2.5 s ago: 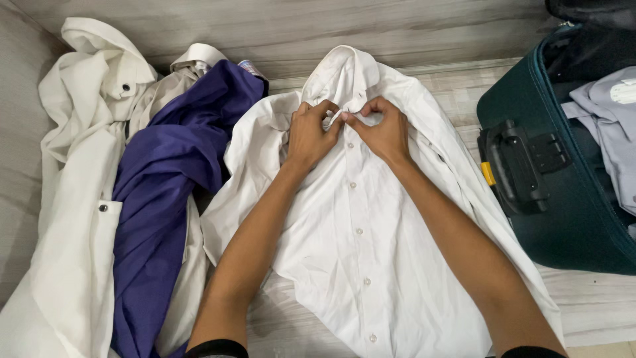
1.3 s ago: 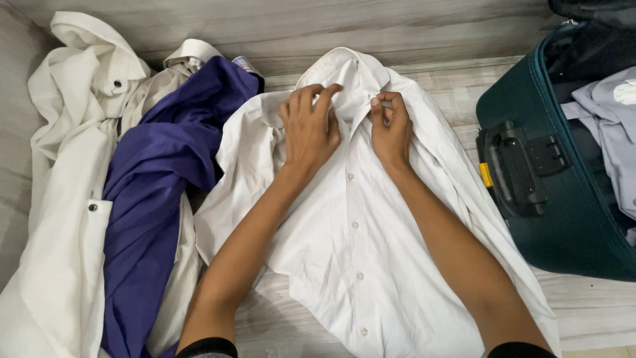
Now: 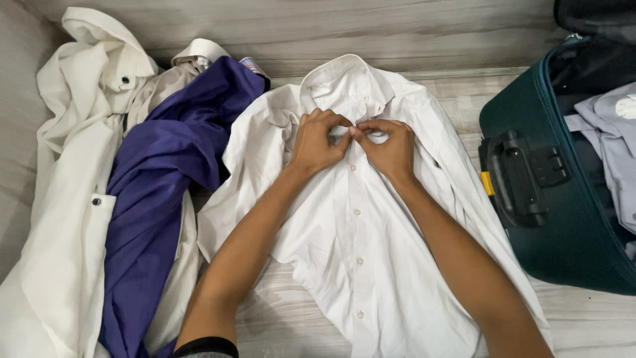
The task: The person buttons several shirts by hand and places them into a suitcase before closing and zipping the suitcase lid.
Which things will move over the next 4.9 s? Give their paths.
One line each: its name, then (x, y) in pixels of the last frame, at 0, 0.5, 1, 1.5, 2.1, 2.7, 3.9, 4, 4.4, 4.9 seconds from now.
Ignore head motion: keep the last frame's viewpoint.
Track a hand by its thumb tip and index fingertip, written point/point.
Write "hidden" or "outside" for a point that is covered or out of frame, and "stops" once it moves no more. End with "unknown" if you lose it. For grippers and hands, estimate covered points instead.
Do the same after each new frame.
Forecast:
left hand: (353, 134)/(349, 130) (349, 132)/(345, 129) (329, 124)/(331, 118) (358, 157)/(356, 154) (358, 155)/(353, 149) (360, 152)/(355, 148) (356, 157)/(353, 148) (356, 155)/(352, 149) (361, 166)/(354, 157) (356, 162)/(359, 153)
right hand: (353, 132)/(361, 130) (358, 129)/(361, 129) (378, 119)/(380, 121) (374, 106)/(377, 109) (371, 150)/(376, 139) (367, 154)/(372, 155) (356, 166)/(372, 166) (359, 162)/(369, 158) (369, 158)/(369, 153) (375, 150)/(374, 148)

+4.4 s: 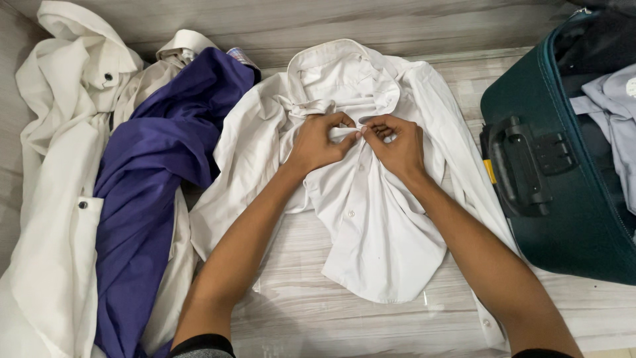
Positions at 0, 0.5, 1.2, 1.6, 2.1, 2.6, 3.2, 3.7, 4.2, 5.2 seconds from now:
white button-up shirt: (358, 174) (358, 173) (364, 170) (358, 162) (358, 163) (357, 163) (355, 178) (357, 181) (355, 158) (358, 164)
left hand: (358, 138)/(351, 128) (353, 133)/(355, 125) (370, 141)/(373, 103) (348, 133)/(355, 124) (358, 139)/(349, 130) (356, 141)/(351, 131) (355, 165)/(351, 157) (356, 167)/(356, 158) (316, 131)/(305, 113) (360, 161)/(355, 154)
right hand: (365, 129)/(366, 124) (372, 121)/(370, 118) (393, 100)/(397, 101) (390, 104)/(408, 93) (360, 126)/(361, 128) (363, 133)/(366, 133) (363, 159)/(364, 159) (368, 158)/(372, 158) (406, 121)/(406, 122) (367, 151)/(369, 148)

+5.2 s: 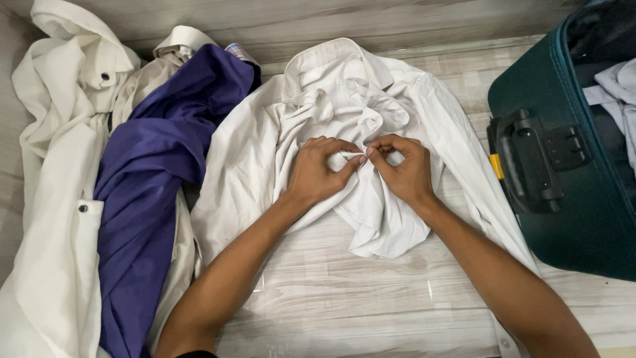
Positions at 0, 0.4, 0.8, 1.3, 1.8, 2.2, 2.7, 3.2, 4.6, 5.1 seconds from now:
white button-up shirt: (360, 164) (358, 166) (361, 173) (353, 151) (351, 207) (354, 210) (364, 223) (372, 237) (372, 240) (252, 287)
left hand: (361, 161)/(356, 153) (361, 159)/(360, 151) (360, 169)/(365, 157) (319, 113)/(321, 114) (293, 112)/(282, 103) (310, 132)/(298, 128) (380, 74)/(351, 45) (346, 50)/(362, 43) (304, 7)/(302, 4) (263, 1)/outside
right hand: (369, 150)/(371, 148) (369, 150)/(370, 148) (371, 152)/(370, 151) (427, 116)/(420, 107) (440, 86)/(431, 95) (422, 97)/(437, 76) (396, 85)/(372, 75) (374, 92)/(409, 47) (380, 252)/(360, 209) (281, 315)/(299, 227)

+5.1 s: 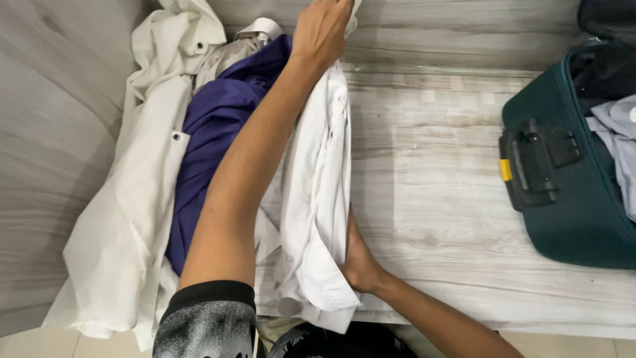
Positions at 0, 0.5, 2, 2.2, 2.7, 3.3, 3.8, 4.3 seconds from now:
white button-up shirt: (318, 179) (184, 158) (205, 92) stops
grey short-sleeved shirt: (620, 144) (620, 144) (620, 144) (620, 144) outside outside outside outside
left hand: (335, 26)/(344, 3) (215, 25)/outside (489, 129)/(469, 128) (574, 149)/(563, 144) outside outside/(633, 90) outside outside
right hand: (310, 260)/(338, 188) (207, 238)/(185, 191) (510, 144)/(540, 104) (628, 157)/outside outside outside outside outside

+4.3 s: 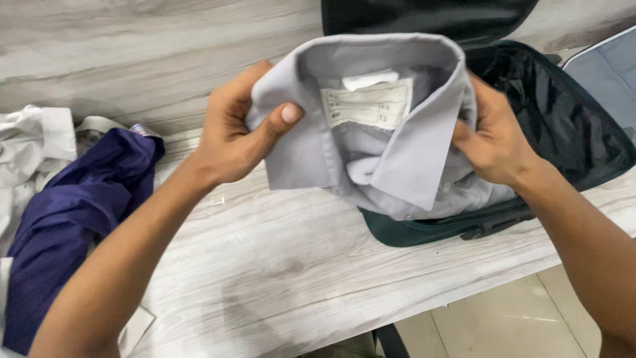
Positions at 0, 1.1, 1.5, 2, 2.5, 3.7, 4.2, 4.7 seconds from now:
grey short-sleeved shirt: (388, 149) (218, 257) (231, 218) (227, 208) (240, 221) (241, 233) stops
left hand: (297, 113)/(298, 105) (95, 314)/(119, 294) (166, 194)/(181, 191) (148, 280)/(167, 260) (172, 135)/(170, 118) (239, 182)/(238, 173) (238, 179)/(230, 162) (240, 178)/(238, 175)
right hand: (449, 115)/(443, 84) (292, 213)/(286, 195) (297, 149)/(288, 140) (351, 209)/(336, 200) (297, 104)/(306, 92) (232, 192)/(243, 184) (249, 174)/(252, 173) (248, 172)/(251, 172)

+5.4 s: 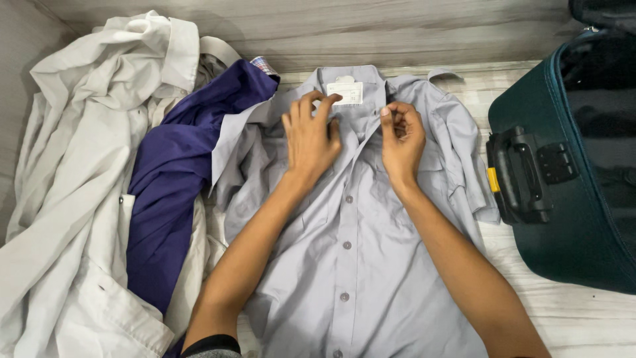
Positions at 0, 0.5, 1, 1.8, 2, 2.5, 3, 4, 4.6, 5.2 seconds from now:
grey short-sleeved shirt: (353, 214) (356, 212) (364, 216) (361, 214) (361, 212) (365, 217) (366, 217) (365, 217) (383, 214) (383, 212)
left hand: (333, 124)/(337, 96) (362, 155)/(362, 135) (354, 148)/(355, 137) (355, 137)/(352, 129) (346, 130)/(342, 121) (359, 170)/(360, 149) (361, 164)/(357, 155) (350, 151)/(344, 150) (374, 185)/(369, 151) (364, 167)/(372, 138)
right hand: (384, 110)/(386, 108) (385, 106)/(391, 108) (371, 110)/(385, 111) (385, 134)/(389, 136) (392, 129)/(399, 130) (377, 140)/(392, 135) (367, 160)/(374, 159) (377, 153)/(380, 156) (395, 119)/(400, 123) (363, 164)/(383, 150)

